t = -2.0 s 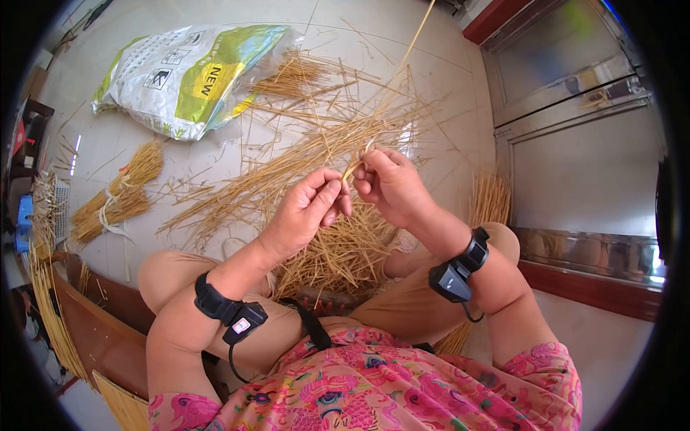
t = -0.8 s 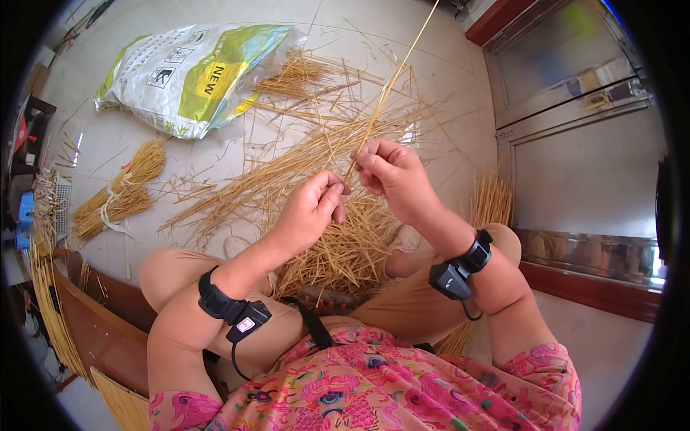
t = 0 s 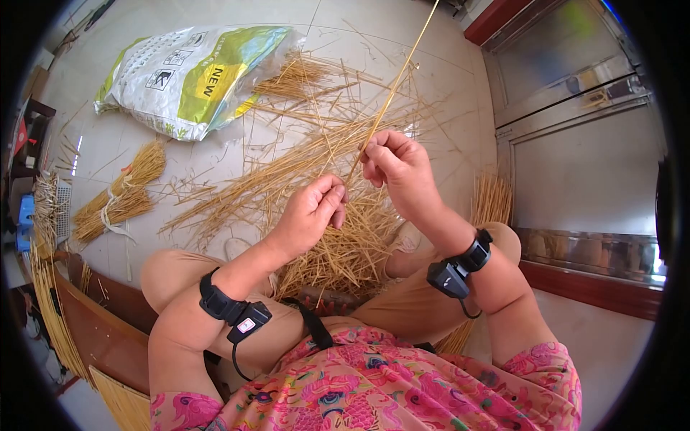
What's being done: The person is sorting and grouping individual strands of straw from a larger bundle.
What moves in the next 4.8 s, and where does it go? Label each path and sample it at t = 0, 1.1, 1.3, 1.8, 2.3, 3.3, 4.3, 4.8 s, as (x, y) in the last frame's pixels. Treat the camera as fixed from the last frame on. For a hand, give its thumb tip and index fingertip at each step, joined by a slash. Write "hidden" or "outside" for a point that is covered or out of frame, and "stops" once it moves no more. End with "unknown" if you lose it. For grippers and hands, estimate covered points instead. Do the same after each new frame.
long straw stalk: (392, 91) (397, 91) (383, 87) (375, 88) (400, 89) (378, 82) (362, 84) (400, 88)
left hand: (341, 188)/(344, 202) (343, 192)/(344, 202) (341, 184)/(346, 193) (337, 179)/(341, 196) (341, 187)/(346, 193) (327, 171)/(336, 184) (328, 172)/(338, 192) (342, 191)/(345, 206)
right hand: (369, 145)/(366, 148) (372, 145)/(370, 155) (357, 165)/(359, 171) (356, 161)/(350, 160) (362, 155)/(356, 157) (348, 183)/(349, 178) (360, 222)/(366, 216) (377, 128)/(372, 132)

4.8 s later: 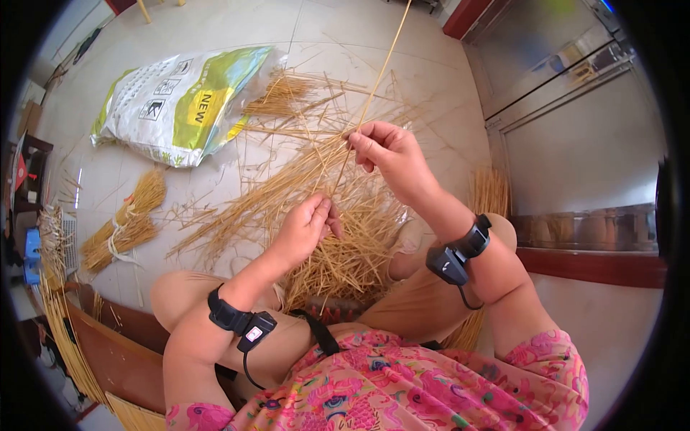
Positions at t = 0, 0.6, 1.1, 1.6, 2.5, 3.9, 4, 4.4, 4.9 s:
long straw stalk: (372, 96) (463, 75) (447, 87) (411, 98) (409, 98) (427, 144) (433, 139) (407, 95) (408, 95)
left hand: (330, 201)/(335, 215) (313, 175)/(308, 149) (279, 172)/(284, 156) (293, 168)/(295, 163) (304, 180)/(303, 176) (317, 191)/(317, 184) (314, 189)/(317, 180) (302, 182)/(304, 176) (311, 185)/(311, 180)
right hand: (353, 138)/(349, 142) (349, 144)/(334, 138) (389, 110)/(375, 107) (350, 149)/(342, 131) (388, 116)/(384, 120) (340, 170)/(339, 178) (332, 197)/(332, 202) (350, 149)/(347, 152) (364, 141)/(358, 144)

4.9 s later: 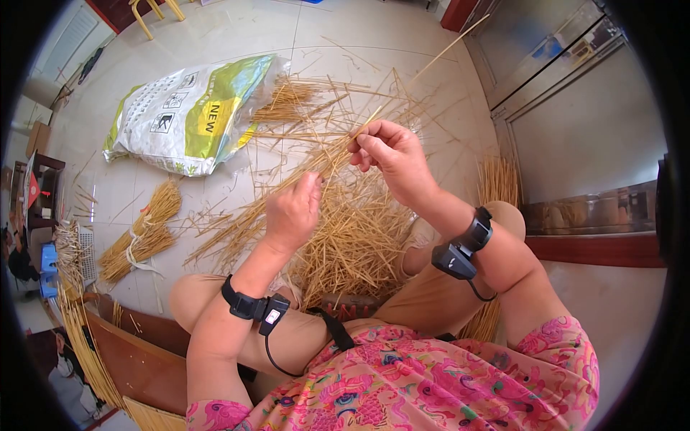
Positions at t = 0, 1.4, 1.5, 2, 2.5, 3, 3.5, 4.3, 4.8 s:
long straw stalk: (401, 89) (401, 87) (403, 89) (398, 90) (420, 108) (393, 84) (404, 91) (408, 91) (418, 79)
right hand: (362, 137)/(357, 140) (349, 151)/(343, 149) (355, 144)/(350, 144) (359, 143)/(354, 145) (355, 152)/(352, 155) (336, 187)/(333, 180) (348, 148)/(341, 150) (339, 214)/(344, 213) (341, 161)/(332, 166)

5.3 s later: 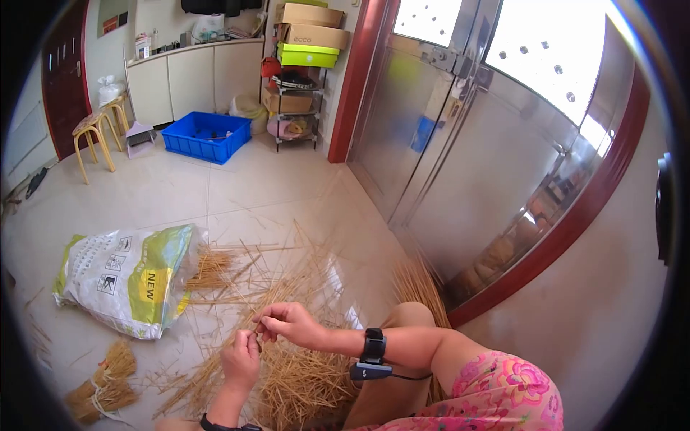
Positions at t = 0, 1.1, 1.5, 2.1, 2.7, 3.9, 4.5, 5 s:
long straw stalk: (296, 264) (295, 250) (294, 254) (294, 259) (288, 259) stops

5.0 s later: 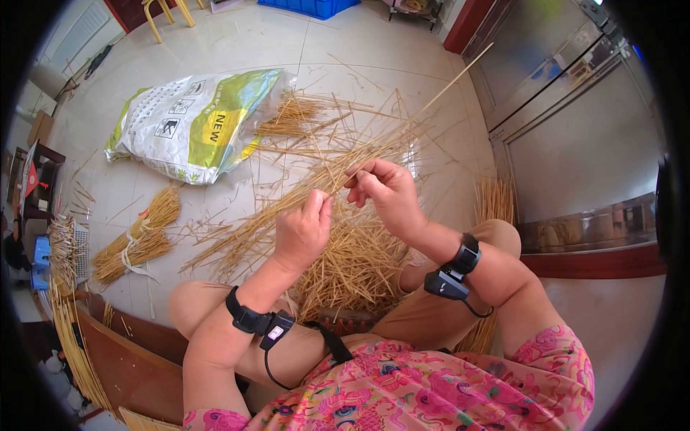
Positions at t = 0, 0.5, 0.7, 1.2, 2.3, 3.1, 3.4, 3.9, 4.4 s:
long straw stalk: (411, 120) (424, 147) (413, 116) (412, 117) (415, 112) (430, 129) (410, 118) (416, 107) (423, 110)
right hand: (360, 175)/(349, 175) (347, 191)/(343, 199) (333, 228)/(349, 242) (351, 181)/(348, 185) (343, 187)/(342, 190) (344, 199)/(343, 198) (342, 244)/(353, 239) (346, 182)/(346, 186) (352, 182)/(346, 183)

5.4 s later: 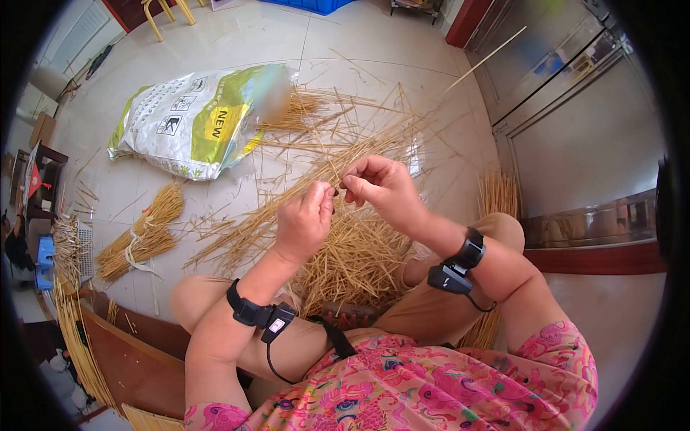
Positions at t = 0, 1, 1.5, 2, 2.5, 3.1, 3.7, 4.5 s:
long straw stalk: (429, 106) (434, 112) (480, 84) hidden (526, 272) hidden hidden hidden
left hand: (331, 192)/(329, 193) (332, 192)/(330, 193) (332, 184)/(313, 151) (318, 185)/(304, 146) (307, 194)/(298, 161) (297, 218)/(294, 196) (263, 240)/(261, 236) (321, 183)/(321, 175)
right hand: (347, 180)/(345, 181) (353, 178)/(348, 178) (422, 103)/(414, 106) unknown

